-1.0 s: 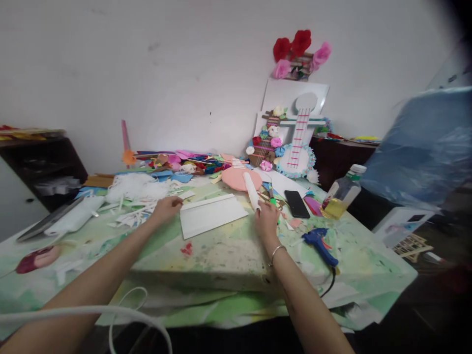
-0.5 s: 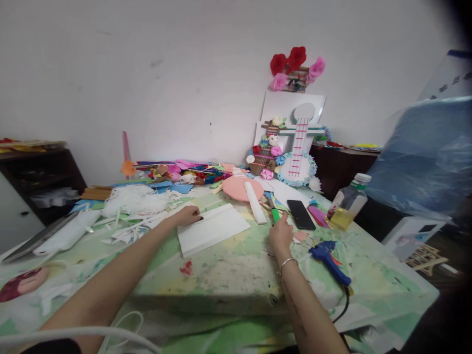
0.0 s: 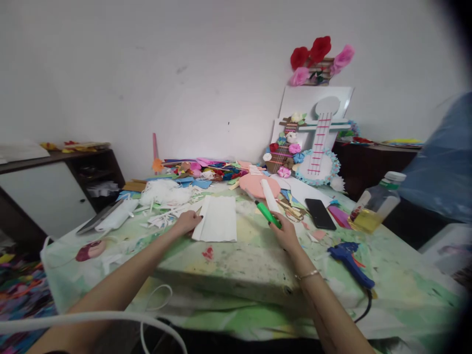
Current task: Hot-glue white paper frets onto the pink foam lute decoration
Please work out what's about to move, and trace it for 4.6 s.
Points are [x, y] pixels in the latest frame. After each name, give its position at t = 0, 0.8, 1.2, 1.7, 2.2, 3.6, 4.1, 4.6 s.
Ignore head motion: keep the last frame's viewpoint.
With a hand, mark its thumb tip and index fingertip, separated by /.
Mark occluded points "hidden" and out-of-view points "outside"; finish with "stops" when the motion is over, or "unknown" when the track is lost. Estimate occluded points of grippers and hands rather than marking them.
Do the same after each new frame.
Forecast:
green utility knife: [267, 213] [272, 242] [288, 258] [296, 270] [289, 287] [278, 292] [269, 274] [266, 264]
wide white paper sheet: [217, 218] [219, 222] [217, 222] [217, 221] [231, 220] stops
left hand: [200, 218]/[196, 223] [222, 232]/[211, 224] [239, 236]/[239, 233] [240, 234]/[236, 235] [242, 231]/[247, 230] [241, 233]/[248, 228] [247, 239]/[248, 223] [248, 241]/[250, 224]
right hand: [272, 224]/[270, 214] [279, 259]/[278, 247] [293, 275]/[294, 262] [303, 292]/[303, 278] [300, 310]/[296, 291] [287, 312]/[286, 293] [274, 288]/[273, 271] [274, 278]/[271, 262]

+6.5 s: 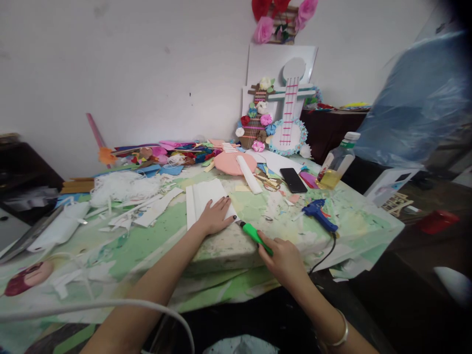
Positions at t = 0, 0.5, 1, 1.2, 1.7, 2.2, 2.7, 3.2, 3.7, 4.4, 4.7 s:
green utility knife: [252, 233] [253, 233] [255, 231] [254, 231] [252, 228] [249, 226] [247, 223] [246, 220] [245, 218] [246, 217] [242, 214]
right hand: [262, 246]/[258, 232] [265, 245]/[261, 232] [266, 244]/[261, 231] [264, 243]/[260, 231] [261, 240]/[258, 228] [258, 237]/[255, 224] [254, 234]/[252, 222] [254, 230]/[251, 219] [251, 228]/[249, 217] [252, 226]/[250, 216] [249, 223]/[248, 213]

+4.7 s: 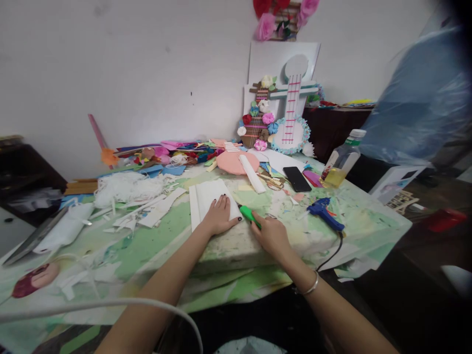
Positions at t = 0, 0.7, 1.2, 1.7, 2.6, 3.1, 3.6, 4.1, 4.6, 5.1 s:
green utility knife: [247, 213] [244, 209] [244, 207] [244, 207] [243, 206] [242, 204] [239, 202] stops
left hand: [240, 218]/[229, 199] [240, 218]/[230, 199] [239, 218]/[229, 199] [227, 199]/[227, 190] [226, 200]/[225, 190] stops
right hand: [254, 223]/[253, 212] [250, 218]/[249, 208] [250, 216]/[249, 207] [250, 216]/[248, 207] [249, 214]/[247, 204] [247, 211]/[246, 203] [244, 208]/[244, 201] stops

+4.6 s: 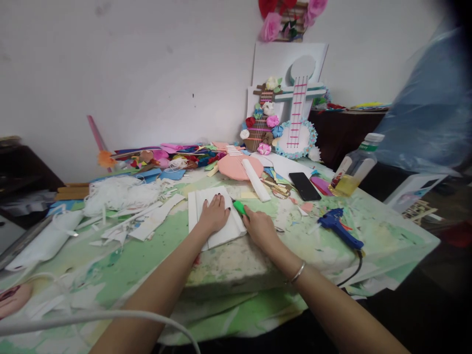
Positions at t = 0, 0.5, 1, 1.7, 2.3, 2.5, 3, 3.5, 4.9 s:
green utility knife: [240, 208] [242, 208] [241, 205] [239, 203] [238, 201] [235, 199] [236, 198] [235, 197] [233, 193]
right hand: [245, 217]/[246, 207] [247, 215]/[246, 207] [246, 213]/[246, 205] [242, 209]/[243, 203] [243, 211]/[243, 203] [239, 207]/[240, 201] [241, 205]/[242, 201] [241, 205]/[240, 197] [238, 201]/[238, 196]

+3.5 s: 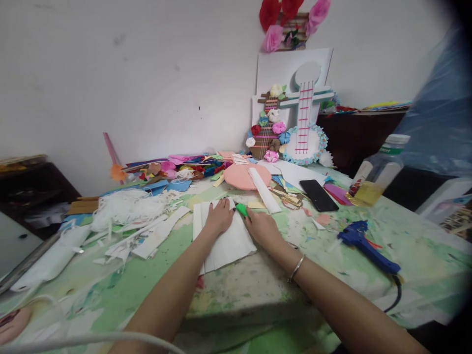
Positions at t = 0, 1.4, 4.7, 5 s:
green utility knife: [242, 210] [239, 206] [258, 217] [258, 217]
wide white paper sheet: [223, 233] [223, 233] [203, 213] [205, 211]
left hand: [232, 209]/[229, 200] [232, 209]/[230, 200] [193, 206]/[189, 205] [194, 204]/[192, 201]

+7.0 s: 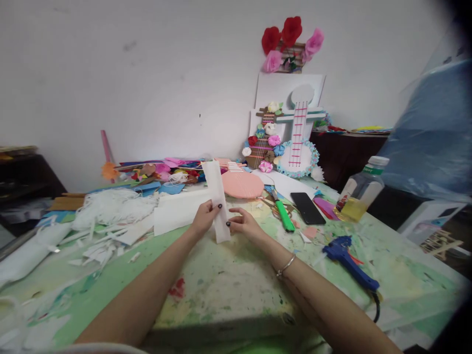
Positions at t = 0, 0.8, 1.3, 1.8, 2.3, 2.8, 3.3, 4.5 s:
folded white paper strip: [217, 201] [234, 214] [236, 220] [235, 222] [234, 217] [226, 219] [226, 217] [218, 216]
left hand: [225, 205]/[224, 208] [231, 226]/[225, 222] [230, 228]/[226, 226] [226, 234]/[230, 222] [218, 221]/[224, 217] [207, 213]/[210, 213] [210, 206]/[212, 204] [195, 217]/[197, 216]
right hand: [227, 224]/[229, 212] [244, 206]/[248, 206] [250, 213]/[252, 210] [252, 216]/[253, 207] [256, 211]/[258, 198] [256, 221]/[254, 216] [252, 208]/[250, 208] [249, 222]/[238, 223]

